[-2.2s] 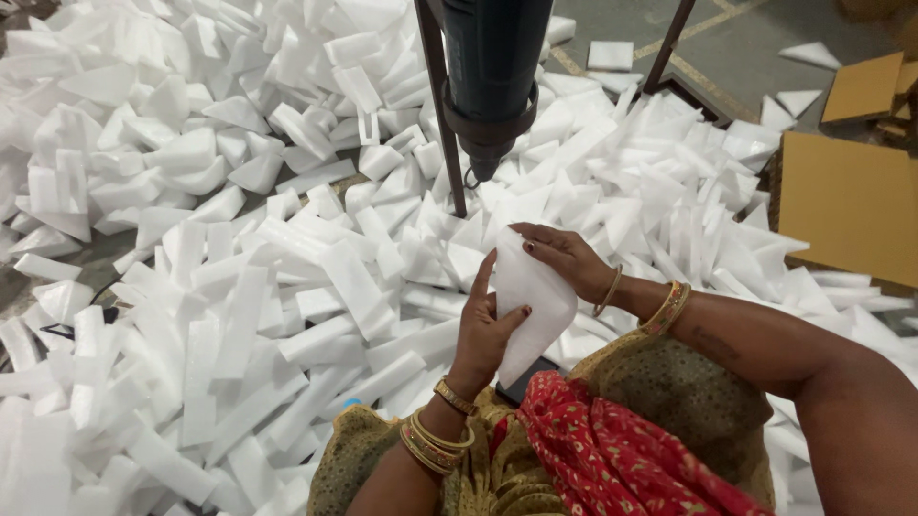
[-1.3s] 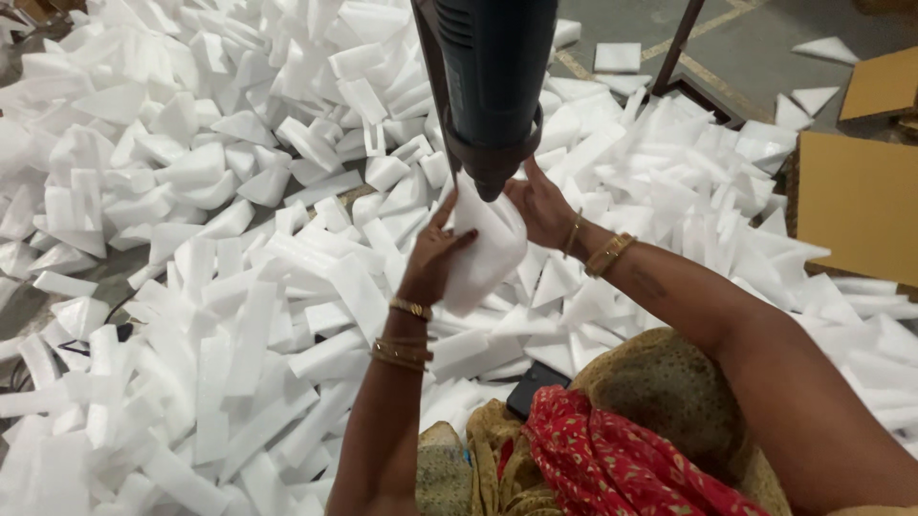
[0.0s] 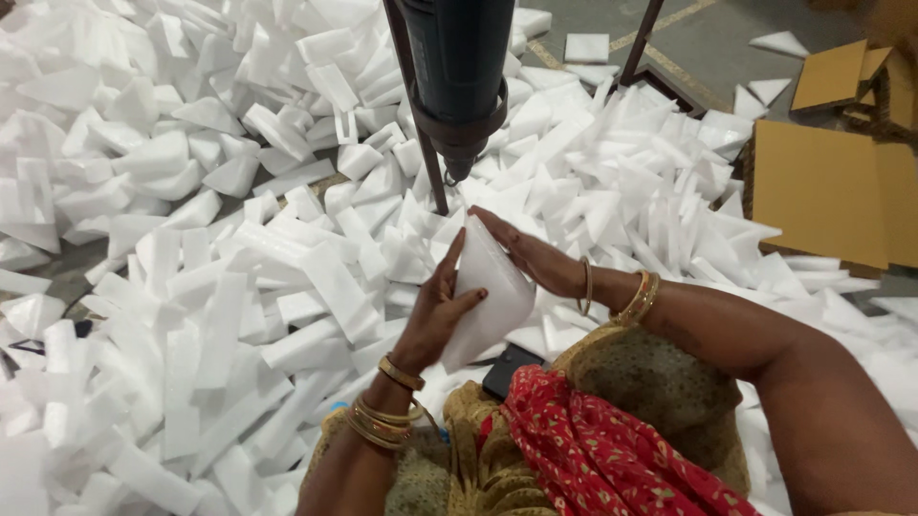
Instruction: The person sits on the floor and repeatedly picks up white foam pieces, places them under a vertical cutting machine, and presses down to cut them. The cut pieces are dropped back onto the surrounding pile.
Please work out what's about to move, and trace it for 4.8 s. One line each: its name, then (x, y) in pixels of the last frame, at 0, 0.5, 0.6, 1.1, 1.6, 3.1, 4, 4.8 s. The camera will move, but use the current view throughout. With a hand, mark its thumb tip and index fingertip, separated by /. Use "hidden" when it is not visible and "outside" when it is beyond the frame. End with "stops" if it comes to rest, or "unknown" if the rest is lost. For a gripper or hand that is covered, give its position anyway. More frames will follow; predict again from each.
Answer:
white folded foam corner piece: (489, 291) (513, 268) (563, 277) hidden hidden hidden hidden hidden
long white foam strip: hidden hidden hidden hidden hidden (471, 301) (483, 316) (489, 322)
white foam triangle: hidden hidden hidden hidden hidden (539, 239) (494, 274) (497, 273)
left hand: (483, 294)/(462, 229) (419, 281)/(403, 247) (397, 284)/(385, 259) (369, 319)/(356, 297) (398, 378)/(369, 361) (436, 268)/(416, 242) (447, 270)/(437, 240) (457, 269)/(431, 238)
right hand: (509, 237)/(476, 208) (524, 252)/(508, 217) (550, 257)/(540, 232) (562, 133)/(572, 74) (719, 294)/(758, 293) (544, 227)/(540, 205) (484, 262)/(477, 230) (490, 257)/(470, 228)

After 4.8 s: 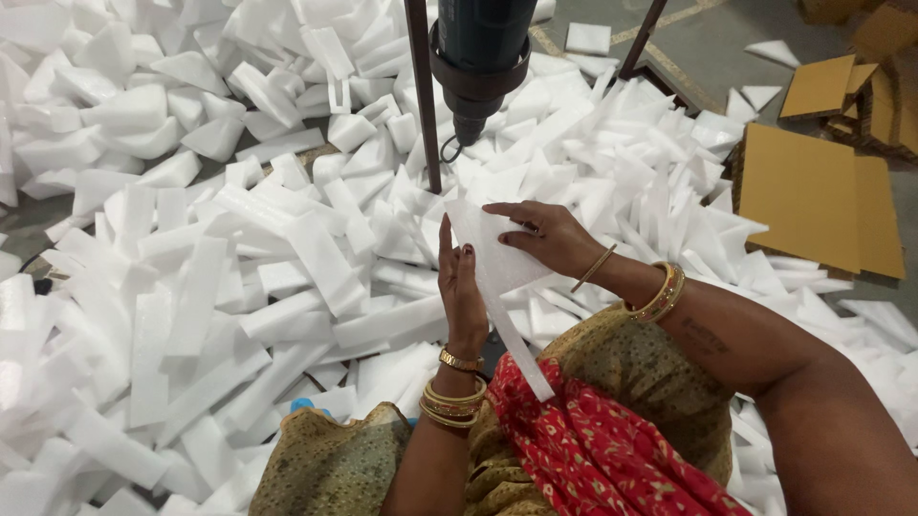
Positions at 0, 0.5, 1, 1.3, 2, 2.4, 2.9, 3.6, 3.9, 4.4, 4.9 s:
long white foam strip: (496, 304) (500, 304) (506, 287) (489, 227) (519, 314) (512, 306) (484, 290) (473, 291) (487, 293) (500, 298) (519, 311)
white foam triangle: (509, 255) (515, 256) (524, 242) (501, 186) (532, 262) (530, 261) (515, 321) (519, 305) (530, 313) (537, 317) (560, 333)
white foam triangle: hidden hidden hidden hidden hidden hidden hidden hidden hidden (602, 237) (570, 238)
left hand: (470, 248)/(445, 216) (476, 252)/(451, 217) (459, 236)/(462, 204) (440, 176)/(454, 143) (482, 249)/(475, 212) (482, 244)/(477, 209) (456, 251)/(460, 229) (451, 249)/(446, 228) (471, 249)/(468, 228) (488, 254)/(477, 227) (506, 263)/(509, 245)
right hand: (503, 239)/(485, 208) (506, 239)/(489, 208) (512, 227)/(496, 199) (491, 160)/(481, 145) (529, 242)/(511, 209) (532, 249)/(520, 211) (527, 299)/(514, 301) (699, 330)/(700, 312) (694, 309)/(689, 293) (591, 183)/(576, 162) (581, 201)/(570, 181)

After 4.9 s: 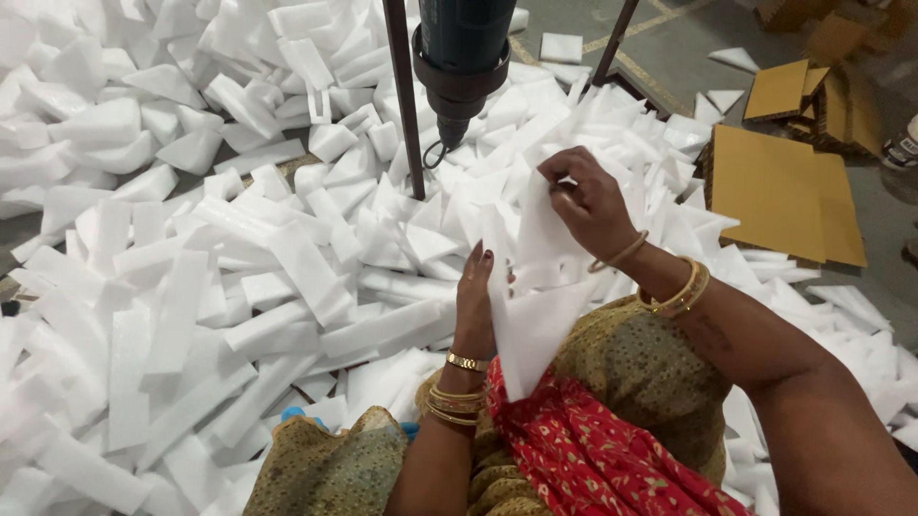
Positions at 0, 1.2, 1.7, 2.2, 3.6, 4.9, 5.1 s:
long white foam strip: (502, 304) (472, 294) (488, 298) (493, 301) (454, 221) (504, 310) (509, 321)
white foam triangle: (542, 324) (513, 311) (528, 315) (534, 316) (509, 229) (483, 324) (478, 342)
white foam triangle: (548, 229) (500, 241) (517, 251) (523, 258) (476, 180) (472, 251) (472, 264)
left hand: (487, 257)/(490, 241) (454, 245)/(448, 222) (472, 246)/(467, 223) (473, 248)/(469, 223) (421, 164)/(445, 155) (467, 259)/(501, 236) (485, 276)/(521, 254)
right hand: (557, 193)/(545, 174) (527, 247)/(511, 220) (521, 238)/(500, 205) (521, 241)/(495, 207) (477, 162)/(465, 144) (531, 194)/(504, 181) (528, 226)/(492, 197)

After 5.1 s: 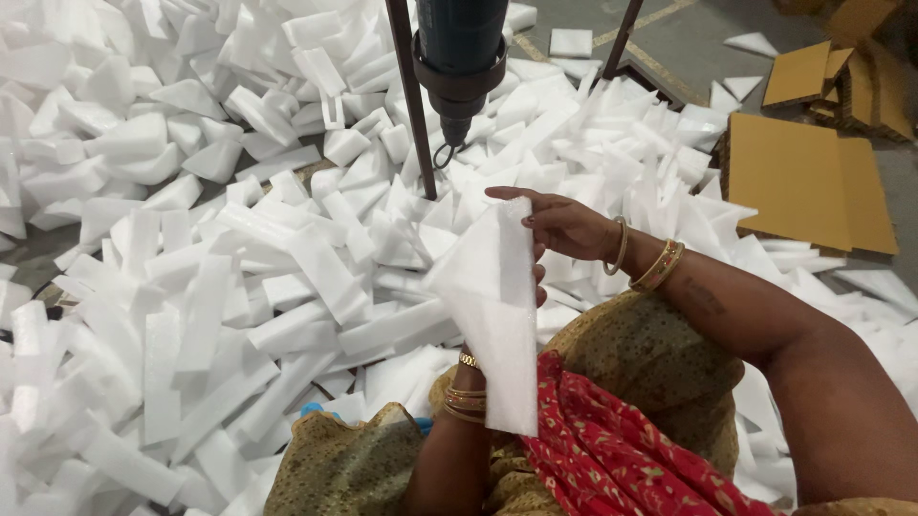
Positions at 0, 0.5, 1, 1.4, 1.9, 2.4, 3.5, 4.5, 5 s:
long white foam strip: (514, 315) (526, 219) (495, 228) (496, 242) (492, 239) (448, 197) (487, 234) (471, 237) (444, 256)
white foam triangle: (483, 337) (478, 254) (515, 281) (528, 287) (524, 284) (476, 241) (519, 285) (499, 286) (478, 288)
white foam triangle: (475, 261) (499, 187) (524, 224) (531, 237) (528, 233) (484, 192) (524, 238) (500, 236) (486, 244)
left hand: (488, 272)/(522, 249) (430, 250)/(438, 234) (508, 263)/(471, 210) (517, 268)/(489, 218) (509, 263)/(486, 217) (456, 216)/(437, 174) (506, 261)/(481, 213) (479, 258)/(456, 213) (456, 257)/(423, 219)
right hand: (528, 221)/(493, 195) (552, 154)/(557, 141) (521, 186)/(506, 174) (513, 202)/(496, 197) (509, 197)/(493, 197) (466, 158)/(452, 162) (498, 199)/(465, 184) (499, 256)/(486, 211) (497, 289)/(473, 239)

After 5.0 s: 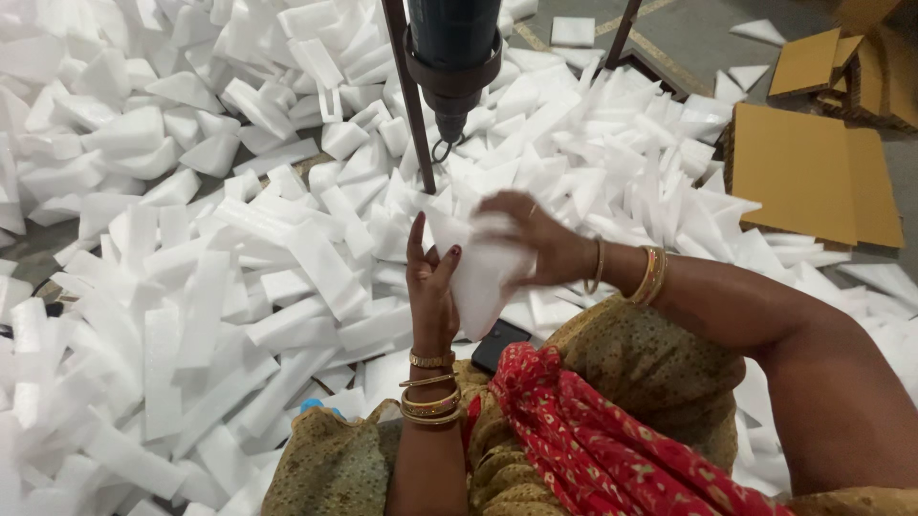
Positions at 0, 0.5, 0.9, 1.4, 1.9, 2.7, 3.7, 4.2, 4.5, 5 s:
long white foam strip: (445, 251) (478, 231) (483, 232) (444, 188) (445, 196) (483, 243) hidden hidden hidden hidden
white foam triangle: (479, 284) (512, 278) (519, 279) (471, 231) (478, 240) (514, 286) hidden hidden hidden hidden
white foam triangle: (488, 239) (515, 231) (521, 231) (480, 185) (483, 193) (517, 242) hidden hidden hidden hidden
long white foam strip: (377, 328) (377, 328) (377, 328) (377, 328) (377, 328) (377, 328) (377, 328) (377, 328) (390, 356) (472, 309)
left hand: (457, 252)/(424, 213) (495, 257)/(466, 215) (496, 259)/(476, 216) (448, 202)/(434, 163) (457, 216)/(439, 182) (500, 263)/(475, 221) (425, 320)/(401, 306) (417, 342)/(403, 314) (408, 347)/(407, 351) (477, 294)/(460, 286)
right hand: (498, 285)/(475, 234) (505, 209)/(484, 192) (508, 208)/(486, 195) (472, 155)/(454, 152) (474, 179)/(457, 167) (503, 217)/(479, 203) (579, 30)/(586, 23) (628, 331)/(628, 296) (667, 380)/(671, 357) (682, 370)/(676, 363)

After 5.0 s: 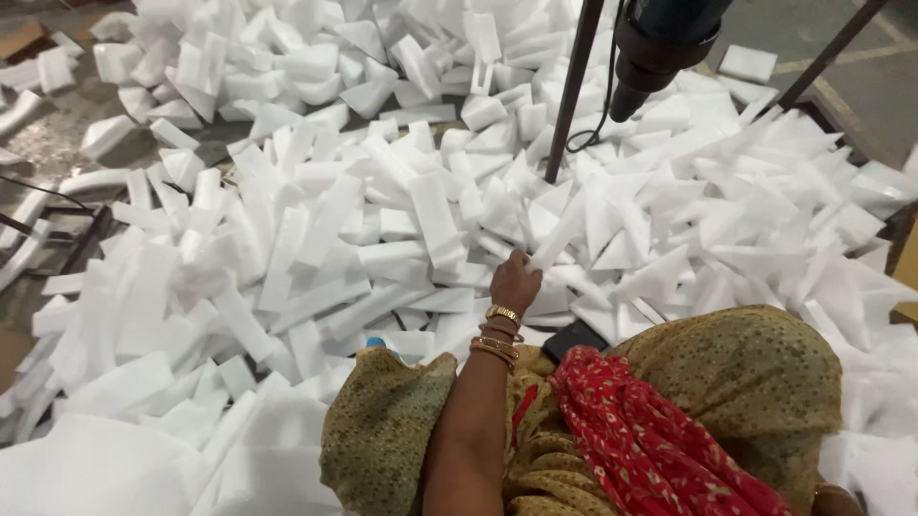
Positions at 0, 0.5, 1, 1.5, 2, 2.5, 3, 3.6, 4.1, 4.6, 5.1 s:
long white foam strip: (555, 241) (545, 264) (511, 258) (491, 253) (522, 261) (539, 259) (553, 258) (553, 252) (565, 253) (584, 233) (582, 179)
white foam triangle: hidden (715, 275) (582, 217) (544, 220) (535, 231) (553, 247) (563, 241) (566, 235) (574, 235) (585, 223) (598, 147)
left hand: (539, 272)/(525, 261) (537, 252)/(528, 242) (514, 247)/(507, 214) (483, 229)/(470, 217) (502, 241)/(498, 232) (508, 237)/(510, 220) (531, 255)/(522, 216) (528, 223)/(520, 198) (543, 226)/(528, 192) (528, 204)/(538, 185) (540, 124)/(557, 132)
right hand: (733, 394)/(727, 388) (746, 286)/(738, 262) (611, 212)/(609, 191) (580, 228)/(580, 212) (550, 232)/(551, 210) (556, 235)/(547, 205) (565, 228)/(558, 199) (565, 221)/(559, 191) (570, 218)/(564, 190) (584, 206)/(574, 180) (595, 113)/(583, 101)

